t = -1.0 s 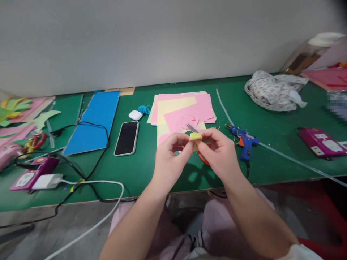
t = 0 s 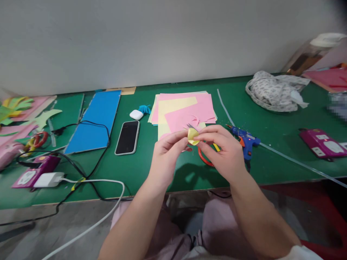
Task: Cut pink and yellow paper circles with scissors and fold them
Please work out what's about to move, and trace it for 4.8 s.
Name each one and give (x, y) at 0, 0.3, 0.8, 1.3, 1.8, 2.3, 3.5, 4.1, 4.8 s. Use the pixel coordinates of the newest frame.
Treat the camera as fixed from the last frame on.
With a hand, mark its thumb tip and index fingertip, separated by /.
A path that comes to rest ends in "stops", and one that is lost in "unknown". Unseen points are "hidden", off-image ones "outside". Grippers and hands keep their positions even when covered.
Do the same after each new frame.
yellow paper circle: (193, 136) (197, 134) (199, 141) (204, 145) (205, 146) (205, 145) (205, 143) (201, 142) (194, 144)
left hand: (191, 137)/(193, 131) (196, 144)/(194, 128) (194, 148)/(200, 137) (197, 152)/(203, 140) (195, 150)/(200, 146) (195, 150)/(198, 145) (197, 146)/(199, 141) (188, 145)/(191, 135) (195, 142)/(188, 137)
right hand: (197, 141)/(193, 142) (197, 141)/(196, 143) (206, 142)/(205, 142) (206, 144)/(206, 147) (206, 144)/(205, 147) (206, 144)/(204, 147) (206, 142)/(204, 142) (204, 142)/(205, 140) (205, 140)/(195, 143)

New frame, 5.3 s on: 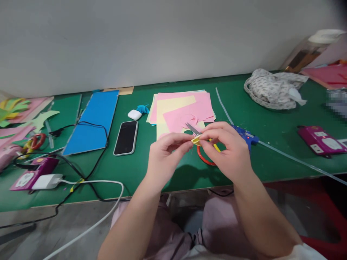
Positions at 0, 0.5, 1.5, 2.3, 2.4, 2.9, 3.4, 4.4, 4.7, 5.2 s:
left hand: (195, 143)/(194, 139) (193, 145)/(197, 143) (192, 144)/(195, 141) (190, 141)/(192, 140) (189, 141)/(191, 140) (189, 141)/(191, 140) (192, 142)/(191, 142) (190, 138)/(185, 142) (188, 140)/(186, 142) (190, 142)/(195, 141)

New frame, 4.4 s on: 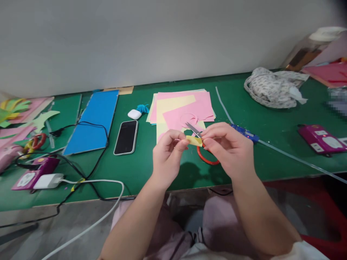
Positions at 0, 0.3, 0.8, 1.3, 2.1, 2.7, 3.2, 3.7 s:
yellow paper circle: (194, 141) (194, 141) (197, 140) (194, 138) (196, 138) (198, 137) (197, 134) (192, 136)
left hand: (189, 138)/(185, 142) (188, 139)/(185, 141) (190, 142)/(194, 140) (194, 139)/(194, 135) (193, 139)/(191, 136) (192, 142)/(196, 134) (191, 140)/(196, 133) (193, 139)/(192, 133)
right hand: (204, 139)/(203, 143) (201, 141)/(201, 144) (199, 140)/(196, 142) (197, 139)/(194, 140) (199, 137)/(195, 139) (201, 135)/(199, 133) (204, 133)/(196, 133) (198, 135)/(196, 131)

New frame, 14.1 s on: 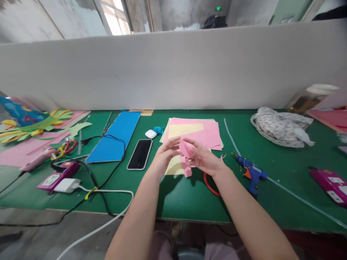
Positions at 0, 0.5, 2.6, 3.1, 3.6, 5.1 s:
pink paper circle: (187, 149) (185, 154) (190, 147) (217, 176) (211, 132) (182, 148)
left hand: (180, 151)/(181, 139) (181, 151)/(179, 145) (183, 142)/(185, 140) (214, 167)/(215, 165) (203, 128)/(200, 126) (177, 146)/(169, 136)
right hand: (189, 146)/(183, 140) (181, 155)/(179, 146) unknown

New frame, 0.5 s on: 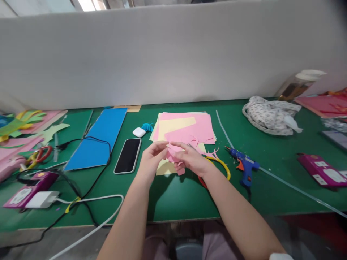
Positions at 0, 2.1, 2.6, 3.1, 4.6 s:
pink paper circle: (175, 152) (180, 145) (210, 173) (201, 127) (169, 148)
left hand: (171, 150)/(168, 144) (172, 139)/(174, 137) (207, 164)/(207, 162) (191, 123)/(189, 121) (164, 146)/(154, 136)

